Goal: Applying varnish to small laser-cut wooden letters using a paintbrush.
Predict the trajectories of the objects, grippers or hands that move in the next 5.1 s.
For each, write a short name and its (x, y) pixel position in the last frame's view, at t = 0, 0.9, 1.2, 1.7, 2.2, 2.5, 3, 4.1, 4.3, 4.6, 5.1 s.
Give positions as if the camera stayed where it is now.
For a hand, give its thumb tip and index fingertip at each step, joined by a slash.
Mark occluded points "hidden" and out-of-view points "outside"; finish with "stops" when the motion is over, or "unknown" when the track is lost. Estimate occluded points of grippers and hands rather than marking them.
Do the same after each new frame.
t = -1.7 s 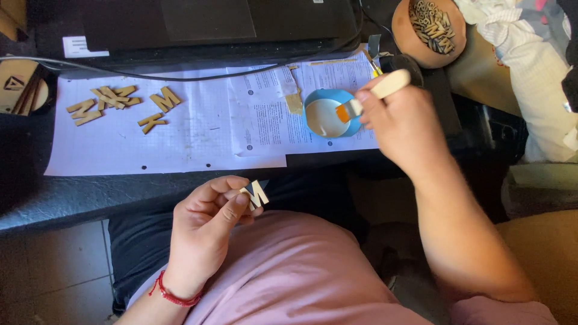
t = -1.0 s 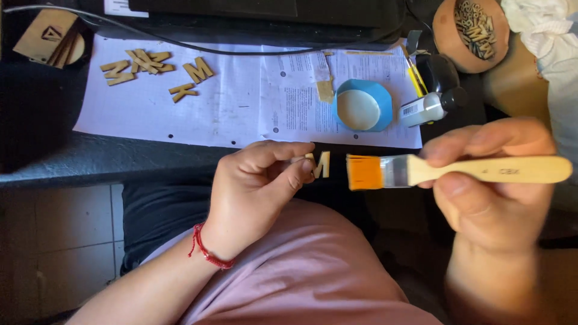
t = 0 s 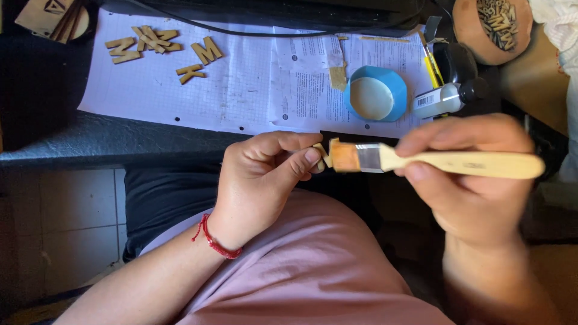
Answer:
flat paintbrush with wooden handle: (433, 161) (445, 163) (452, 176) (438, 188) (428, 174) (420, 178) (442, 182) (433, 193) (433, 200) (474, 179) (470, 179)
wooden letter M: (326, 155) (325, 147) (324, 146) (321, 145) (319, 141) (319, 135) (327, 135) (332, 146) (333, 154) (342, 166) (340, 168)
left hand: (316, 153)/(321, 145) (312, 149)/(313, 143) (315, 158)/(313, 137) (308, 148)/(306, 126) (306, 140)/(306, 139) (303, 146)/(298, 140) (308, 146)/(304, 147) (322, 172)/(329, 128) (322, 172)/(329, 131) (329, 188)/(331, 147) (327, 188)/(325, 150)
right hand: (414, 165)/(447, 141) (421, 165)/(458, 142) (424, 177)/(464, 150) (415, 186)/(442, 177) (407, 173)/(434, 158) (408, 182)/(435, 170) (423, 187)/(459, 174) (417, 189)/(436, 184) (419, 198)/(438, 195) (466, 186)/(506, 166) (454, 181)/(485, 163)

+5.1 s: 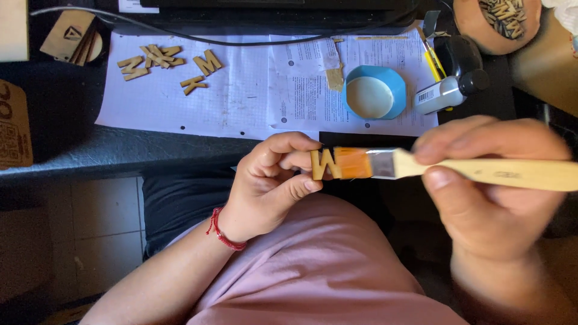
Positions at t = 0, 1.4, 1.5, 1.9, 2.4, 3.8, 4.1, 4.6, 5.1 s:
flat paintbrush with wooden handle: (453, 169) hidden hidden hidden outside (503, 209) (446, 191) (316, 194) (305, 190)
wooden letter M: (326, 164) (165, 104) (163, 92) stops
wooden letter M: hidden hidden hidden hidden hidden (439, 15) (373, 83) (269, 190) (257, 187)
left hand: (317, 184)/(313, 148) (169, 123)/(149, 92) (160, 102)/(148, 72) (151, 109)/(141, 72) (312, 103)/(297, 110) outside (319, 162)/(329, 171) (242, 200)/(251, 177) (238, 196)/(229, 178)

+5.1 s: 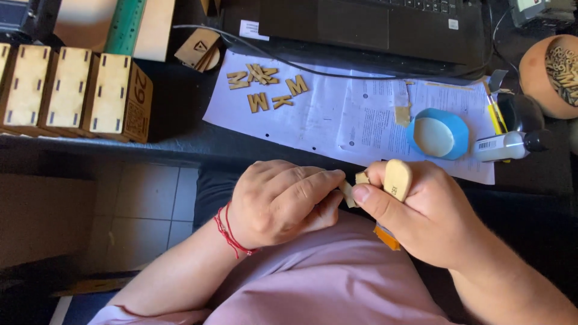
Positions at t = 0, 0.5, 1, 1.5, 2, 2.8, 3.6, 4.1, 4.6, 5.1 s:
flat paintbrush with wooden handle: (394, 199) (400, 199) (400, 212) (398, 216) (396, 215) (398, 222) (396, 224) (407, 216) (407, 229) (417, 224)
wooden letter M: (354, 188) (359, 189) (361, 195) (360, 196) (360, 196) (359, 199) (356, 207) (360, 198) (370, 207) (368, 206)
left hand: (339, 192)/(337, 174) (309, 184)/(316, 191) (359, 212)/(341, 192) (351, 213)/(340, 197) (342, 210)/(340, 191) (328, 218)/(345, 209) (349, 223)/(345, 198) (345, 203)/(348, 188) (360, 204)/(363, 197) (364, 205)/(357, 219)
right hand: (357, 188)/(401, 212) (362, 187)/(387, 222) (366, 193)/(380, 227) (366, 197)/(370, 227) (365, 198)/(373, 228) (365, 203)/(373, 221) (362, 207)/(370, 228) (368, 213)/(381, 219) (364, 220)/(387, 221) (364, 230)/(389, 204)

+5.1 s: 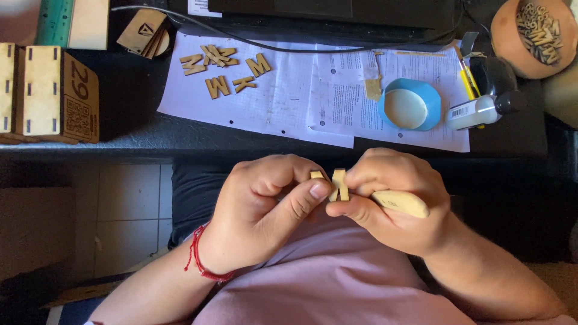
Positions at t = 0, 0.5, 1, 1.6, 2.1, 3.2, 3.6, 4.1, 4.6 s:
flat paintbrush with wooden handle: (383, 199) (379, 203) (379, 199) (386, 192) (389, 195) (394, 197) (398, 208) (359, 190) (443, 175)
wooden letter M: (331, 185) (328, 187) (327, 183) (336, 170) (341, 175) (334, 168) (323, 164) (312, 168) (311, 147)
left hand: (323, 185)/(320, 200) (320, 189)/(318, 202) (315, 190)/(320, 191) (325, 197)/(323, 171) (325, 206)/(334, 177) (321, 183)/(316, 170) (309, 162)/(316, 173) (305, 165)/(315, 194) (295, 149)/(304, 160)
right hand: (331, 210)/(353, 180) (330, 210)/(352, 191) (329, 201)/(355, 192) (354, 161)/(353, 148) (361, 166)/(354, 153) (346, 184)/(355, 175) (341, 200)/(361, 191) (310, 182)/(319, 143) (452, 165)/(432, 131)

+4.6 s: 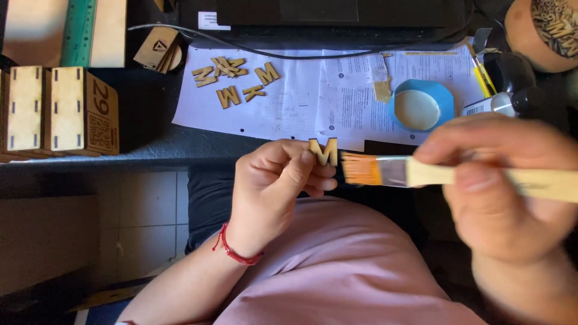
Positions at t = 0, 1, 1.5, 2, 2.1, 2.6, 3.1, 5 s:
flat paintbrush with wooden handle: (461, 177) (445, 184) (466, 179) (467, 184) (461, 179) (464, 180) (445, 202) hidden
wooden letter M: (323, 152) (326, 155) (335, 166) (343, 170) (339, 172) (339, 163) (335, 159) (341, 179)
left hand: (308, 155)/(317, 165) (314, 161)/(321, 168) (332, 187)/(329, 150) (338, 194)/(328, 160) (337, 194)/(327, 162) (339, 187)/(323, 154) (339, 185)/(319, 163) (330, 205)/(329, 160)
right hand: (469, 166)/(447, 132) (439, 173)/(426, 155) (464, 172)/(448, 151) (462, 172)/(441, 156) (454, 167)/(435, 154) (460, 178)/(449, 155) (449, 187)/(439, 167) unknown

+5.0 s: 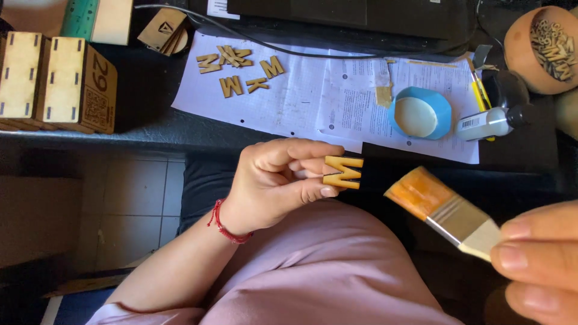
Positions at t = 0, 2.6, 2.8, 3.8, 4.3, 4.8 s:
left hand: (331, 197)/(333, 153) (424, 59)/(435, 63) (532, 55)/(497, 53) (575, 29)/(571, 40) (560, 57)/(541, 51) outside

